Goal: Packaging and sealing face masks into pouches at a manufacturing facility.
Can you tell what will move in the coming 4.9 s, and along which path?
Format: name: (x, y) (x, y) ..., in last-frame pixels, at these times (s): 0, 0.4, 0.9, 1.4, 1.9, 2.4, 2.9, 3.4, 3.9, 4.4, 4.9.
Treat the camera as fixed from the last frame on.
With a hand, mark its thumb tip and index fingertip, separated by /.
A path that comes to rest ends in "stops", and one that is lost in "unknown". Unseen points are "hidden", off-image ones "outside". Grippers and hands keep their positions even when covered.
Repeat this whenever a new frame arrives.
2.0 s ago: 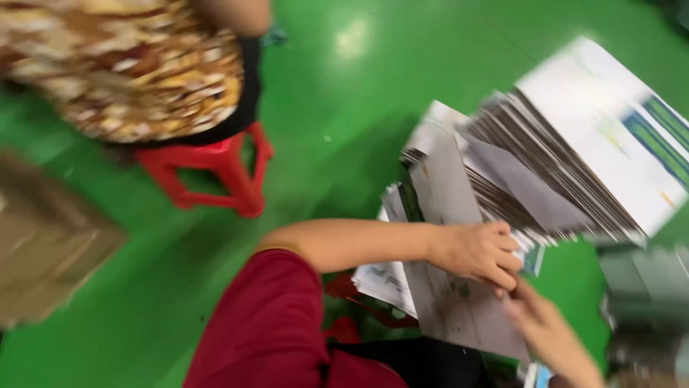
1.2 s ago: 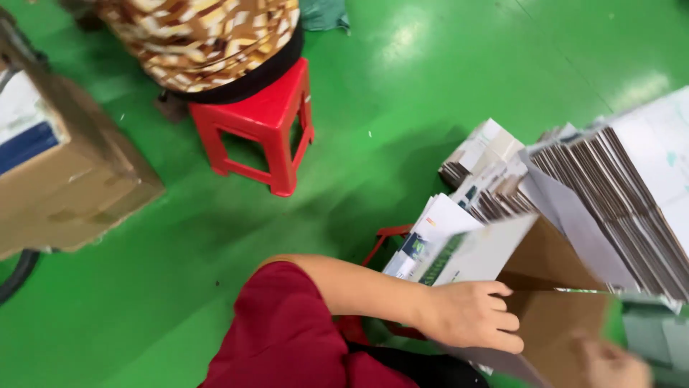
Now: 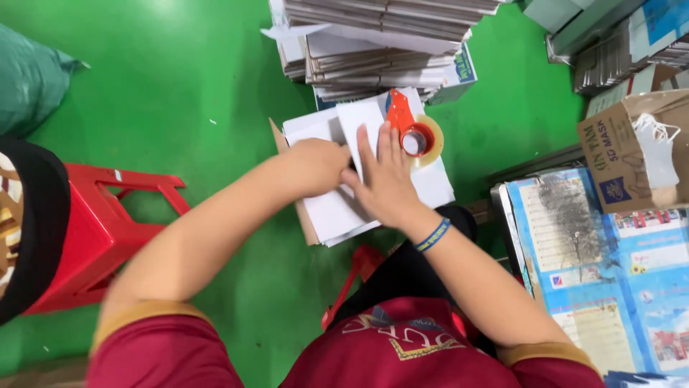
white printed cardboard box: (339, 178) (340, 178) (357, 182) (348, 170) (327, 198) (333, 192) (341, 198) (343, 197) (340, 198) (339, 203) (348, 196)
orange tape dispenser: (412, 131) (412, 131) (413, 139) (475, 149) (414, 196) (403, 191) (378, 192) (370, 194) (369, 193) (378, 196) (453, 270)
left hand: (345, 174)/(346, 152) (332, 161)/(295, 109) (317, 154)/(315, 132) (320, 146)/(315, 132) (319, 134)/(317, 133) (336, 141)/(339, 153) (303, 124)/(304, 137) (309, 123)/(307, 136) (313, 143)/(292, 100) (317, 145)/(316, 109) (318, 148)/(316, 112)
right hand: (347, 173)/(367, 130) (350, 193)/(347, 156) (399, 166)/(412, 151) (501, 144)/(486, 150) (436, 186)/(425, 184) (424, 187)/(418, 186) (393, 180)/(396, 176) (382, 168)/(392, 180) (379, 154)/(391, 168) (390, 159)/(404, 178) (487, 258)/(483, 271)

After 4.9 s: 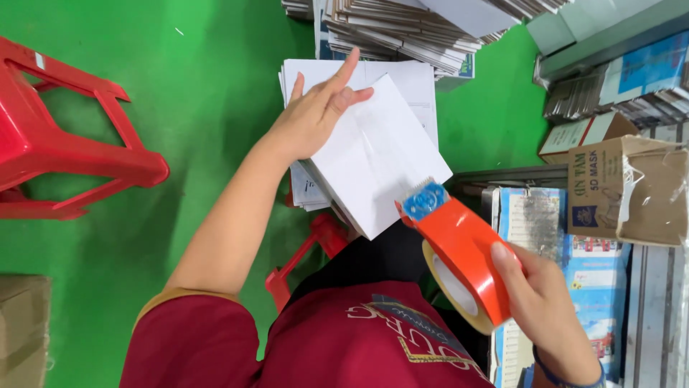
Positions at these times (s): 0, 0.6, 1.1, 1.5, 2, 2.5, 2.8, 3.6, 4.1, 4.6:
white printed cardboard box: (372, 157) (378, 163) (343, 141) (349, 141) (356, 152) (354, 146) (339, 144) (384, 107) stops
orange tape dispenser: (463, 257) (438, 268) (466, 98) (413, 64) stops
left hand: (350, 94)/(352, 51) (349, 104)/(357, 69) (305, 131)/(293, 79) (294, 115)/(286, 80) (244, 145)/(255, 111) (411, 194)/(421, 144) (363, 244)/(378, 210) (502, 207)/(506, 197) outside outside
right hand: (499, 250)/(484, 261) (468, 253)/(446, 263) (448, 124)/(464, 113) (438, 134)/(421, 109) (501, 166)/(467, 124) (416, 105)/(422, 86) (404, 80)/(398, 94) (620, 387)/(595, 374) outside outside

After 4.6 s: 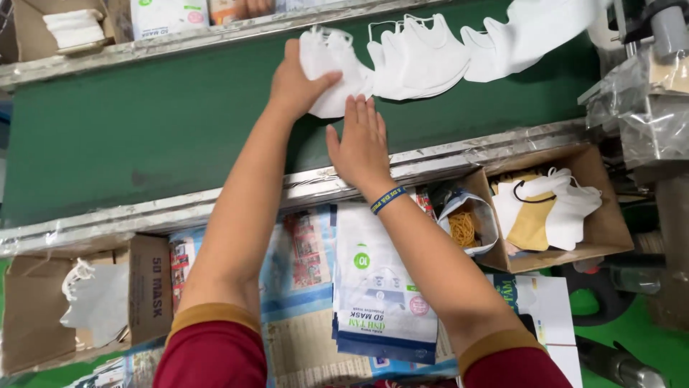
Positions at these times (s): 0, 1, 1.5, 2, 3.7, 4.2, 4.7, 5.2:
stack of white face masks: (336, 73) (304, 369) (303, 364) outside hidden hidden hidden hidden
white and blue mask pouch: (384, 275) (384, 275) (384, 275) (394, 269) (339, 348) (348, 341) (358, 335) (203, 294)
left hand: (333, 76)/(303, 55) outside outside outside (330, 363)/(342, 350) outside/(322, 385) outside (205, 285)/(184, 250)
right hand: (330, 131)/(355, 97) outside outside outside/(380, 378) outside/(318, 386) unknown

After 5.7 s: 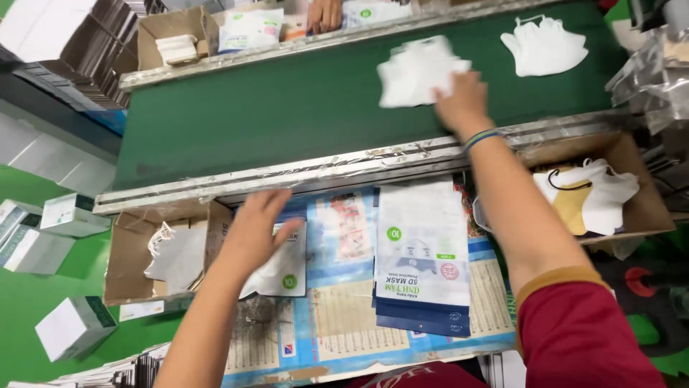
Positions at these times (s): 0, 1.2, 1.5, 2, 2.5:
stack of white face masks: (421, 72) outside outside outside outside
left hand: (301, 220)/(288, 191) outside/(289, 362) outside/(301, 376) outside/(301, 375) outside
right hand: (430, 94)/(448, 80) outside/(297, 364) outside/(324, 387) outside (407, 381)/(402, 364)

